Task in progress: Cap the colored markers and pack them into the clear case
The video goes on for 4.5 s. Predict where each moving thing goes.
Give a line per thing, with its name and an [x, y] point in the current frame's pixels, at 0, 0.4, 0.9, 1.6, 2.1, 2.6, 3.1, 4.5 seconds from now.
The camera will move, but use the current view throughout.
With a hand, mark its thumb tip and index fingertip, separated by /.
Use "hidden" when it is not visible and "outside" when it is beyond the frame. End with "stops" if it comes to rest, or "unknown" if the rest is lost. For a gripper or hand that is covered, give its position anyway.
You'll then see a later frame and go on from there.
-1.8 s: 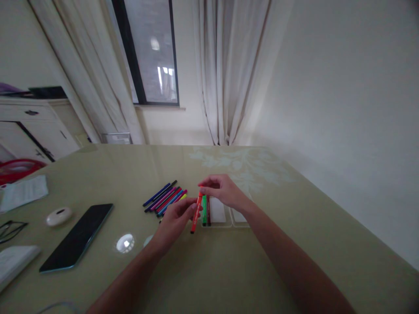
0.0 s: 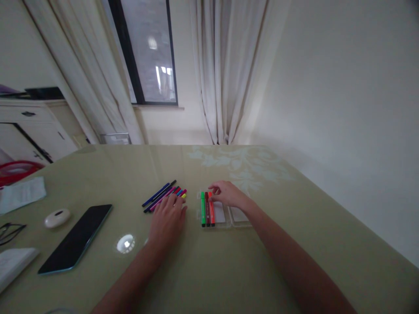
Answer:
yellow marker: [183, 197] [181, 208] [196, 206] [210, 198] [210, 200] [216, 201] [215, 210] [215, 212]
magenta marker: [184, 192] [184, 192] [184, 192] [184, 192] [184, 192] [184, 192] [184, 192] [197, 204]
left hand: [185, 207]/[185, 205] [181, 208]/[179, 209] [196, 201]/[198, 212] [207, 214]/[208, 204] [208, 219]/[206, 205] [208, 229]/[212, 209] [206, 230]/[219, 218] [195, 207]/[196, 205]
right hand: [209, 200]/[208, 190] [207, 192]/[206, 188] [201, 194]/[199, 194] [216, 182]/[216, 180] [215, 179]/[214, 178] [217, 182]/[218, 181] [212, 196]/[210, 194] [204, 193]/[204, 198]

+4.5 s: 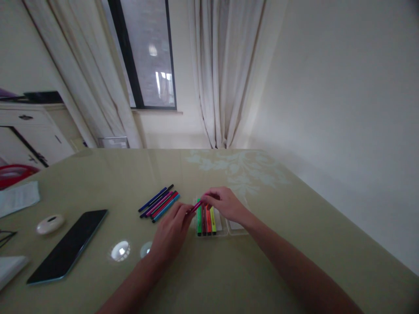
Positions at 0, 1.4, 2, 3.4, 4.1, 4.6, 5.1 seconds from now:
magenta marker: [194, 208] [219, 215] [216, 217] stops
light blue marker: [168, 208] [168, 208] [168, 208] [181, 210] [183, 215] [190, 210] [199, 200]
left hand: [192, 212]/[193, 210] [207, 238]/[215, 223] [204, 237]/[217, 225] [175, 209]/[174, 212] [181, 214]/[180, 219] [193, 209]/[189, 207] [194, 213]/[197, 206]
right hand: [201, 197]/[201, 203] [214, 191]/[208, 187] [209, 205]/[209, 198] [209, 197]/[209, 199] [204, 201]/[204, 204] [198, 200]/[198, 202] [211, 184]/[208, 183]

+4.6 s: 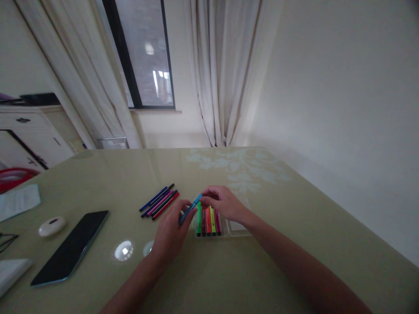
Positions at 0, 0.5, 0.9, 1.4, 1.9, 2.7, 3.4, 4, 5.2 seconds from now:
light blue marker: [191, 209] [200, 200] [204, 202] [218, 216] [216, 217] [207, 213] stops
red marker: [166, 206] [166, 206] [166, 206] [166, 206] [166, 206] [166, 206] [209, 219] [227, 210] [215, 215]
clear plastic marker case: [225, 218] [225, 218] [225, 218] [221, 217] [220, 217] [211, 218] stops
left hand: [194, 208]/[190, 206] [195, 212]/[198, 205] [201, 219]/[204, 204] [210, 239]/[216, 220] [209, 238]/[220, 223] [167, 204]/[166, 206] [207, 224]/[209, 218] [213, 239]/[219, 228] [211, 234]/[221, 226]
right hand: [199, 199]/[199, 200] [211, 183]/[208, 182] [212, 182]/[209, 179] [215, 198]/[213, 198] [215, 207]/[212, 200] [222, 205]/[217, 203] [215, 209]/[211, 206] [229, 198]/[226, 190] [217, 213]/[213, 208]

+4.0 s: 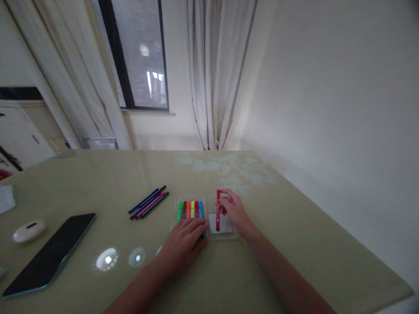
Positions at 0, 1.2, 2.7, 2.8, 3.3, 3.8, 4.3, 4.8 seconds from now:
red marker: [218, 210] [206, 215] stops
dark green marker: [155, 205] [155, 205] [207, 212] [209, 211] [214, 210] [210, 214] stops
left hand: [204, 240]/[210, 229] [202, 235]/[212, 226] [201, 231]/[208, 218] [199, 230]/[208, 218] [203, 236]/[214, 222] [203, 238]/[213, 224] [204, 238]/[214, 227] [154, 206]/[152, 207]
right hand: [220, 200]/[217, 192] [208, 214]/[205, 210] [211, 203]/[207, 202] [213, 202]/[209, 198] [217, 199]/[214, 196] [211, 209]/[208, 201] [211, 214]/[207, 211] [213, 207]/[210, 205]

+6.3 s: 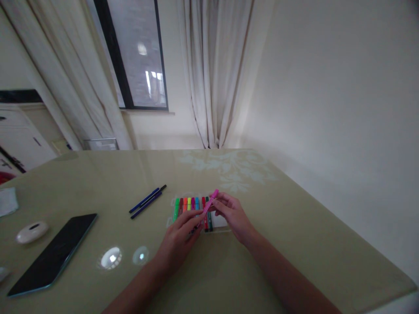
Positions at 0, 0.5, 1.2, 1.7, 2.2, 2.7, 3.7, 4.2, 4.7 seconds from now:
pink marker: [206, 210] [216, 207] [212, 213] [210, 216] stops
dark purple marker: [147, 205] [147, 205] [147, 205] [147, 205] [156, 201] [201, 212] [214, 214] stops
left hand: [200, 226]/[206, 215] [206, 235]/[212, 219] [206, 242]/[217, 226] [186, 217]/[190, 211] [155, 204]/[150, 209] [198, 221]/[200, 214] [205, 235]/[216, 223] [202, 235]/[217, 225] [162, 203]/[163, 197]
right hand: [212, 200]/[210, 198] [217, 195]/[215, 191] [213, 207]/[210, 205] [215, 207]/[214, 209] [216, 202]/[215, 205] [206, 206]/[204, 211] [216, 203]/[216, 198] [215, 211]/[212, 210] [217, 207]/[213, 207]

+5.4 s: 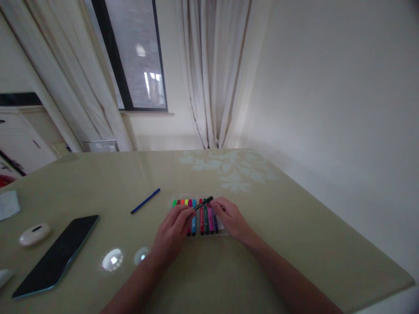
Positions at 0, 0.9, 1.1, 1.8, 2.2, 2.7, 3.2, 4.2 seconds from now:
black marker: [200, 205] [215, 212] [216, 212] [217, 214] [217, 215] [217, 205] stops
dark blue marker: [145, 201] [145, 201] [145, 201] [145, 201] [145, 201] [145, 201] [151, 201] [239, 199]
left hand: [190, 216]/[193, 211] [208, 236]/[213, 219] [208, 235]/[217, 219] [207, 236]/[219, 220] [209, 237]/[219, 219] [213, 227]/[220, 211] [152, 199]/[150, 198] [208, 225]/[212, 210]
right hand: [212, 201]/[210, 210] [215, 208]/[215, 203] [217, 210]/[215, 203] [218, 213]/[216, 206] [219, 213]/[214, 215] [222, 206]/[213, 206] [224, 200]/[215, 199] [227, 190]/[223, 187]

